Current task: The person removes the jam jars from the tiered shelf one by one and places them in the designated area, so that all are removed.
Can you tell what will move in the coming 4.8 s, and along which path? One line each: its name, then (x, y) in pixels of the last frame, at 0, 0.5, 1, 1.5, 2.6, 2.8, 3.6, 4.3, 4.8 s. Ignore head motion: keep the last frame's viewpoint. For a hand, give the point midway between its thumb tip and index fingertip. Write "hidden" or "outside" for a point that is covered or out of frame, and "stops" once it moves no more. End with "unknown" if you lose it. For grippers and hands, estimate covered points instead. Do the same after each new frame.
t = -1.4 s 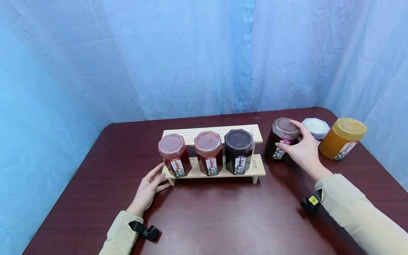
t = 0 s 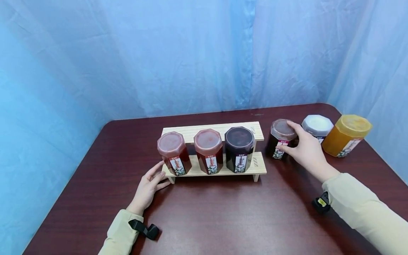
right hand: (284, 134) (286, 132) (286, 130) (287, 129) (293, 134) (294, 136) (287, 141) (277, 142) (266, 143)

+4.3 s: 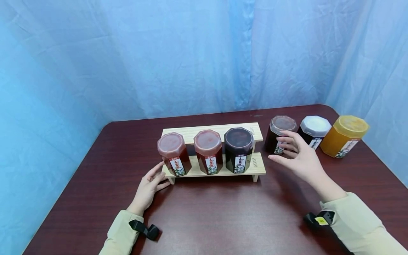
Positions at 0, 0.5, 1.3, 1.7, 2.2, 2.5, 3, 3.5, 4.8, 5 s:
dark purple jam jar: (238, 149) (238, 149) (238, 149) (238, 149) (238, 149) (239, 150) (238, 150) (239, 150) (263, 150) (270, 151)
right hand: (276, 143) (265, 143) (246, 144) (243, 147) (243, 148) (242, 148) (242, 148) (242, 147) (267, 148) (275, 148)

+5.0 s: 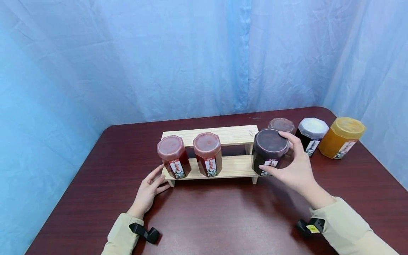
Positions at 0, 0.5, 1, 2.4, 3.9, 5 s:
dark purple jam jar: (269, 152) (285, 154) (305, 156) (358, 161) (366, 160) (365, 160)
right hand: (274, 150) (290, 152) (311, 155) (363, 153) (371, 152) (372, 155)

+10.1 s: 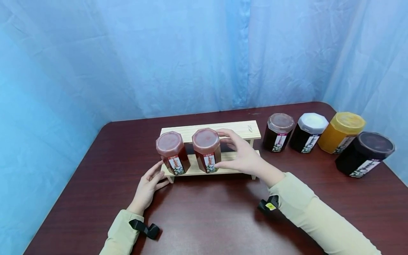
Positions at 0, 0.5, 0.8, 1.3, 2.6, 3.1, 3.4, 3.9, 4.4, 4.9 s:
red jam jar: (207, 150) (207, 150) (207, 150) (207, 150) (207, 150) (209, 152) (213, 154) (223, 156) (233, 153) (255, 150)
right hand: (218, 148) (215, 150) (214, 150) (213, 150) (212, 149) (214, 151) (219, 153) (229, 155) (238, 153) (261, 152)

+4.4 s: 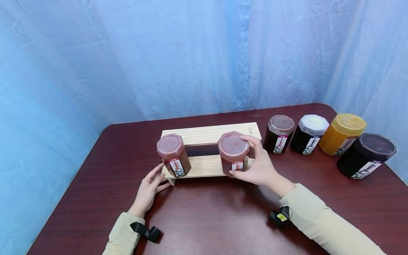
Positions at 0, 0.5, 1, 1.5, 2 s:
red jam jar: (234, 154) (256, 152) (286, 154) (311, 160) (316, 159)
right hand: (239, 154) (261, 153) (290, 156) (312, 158) (320, 155)

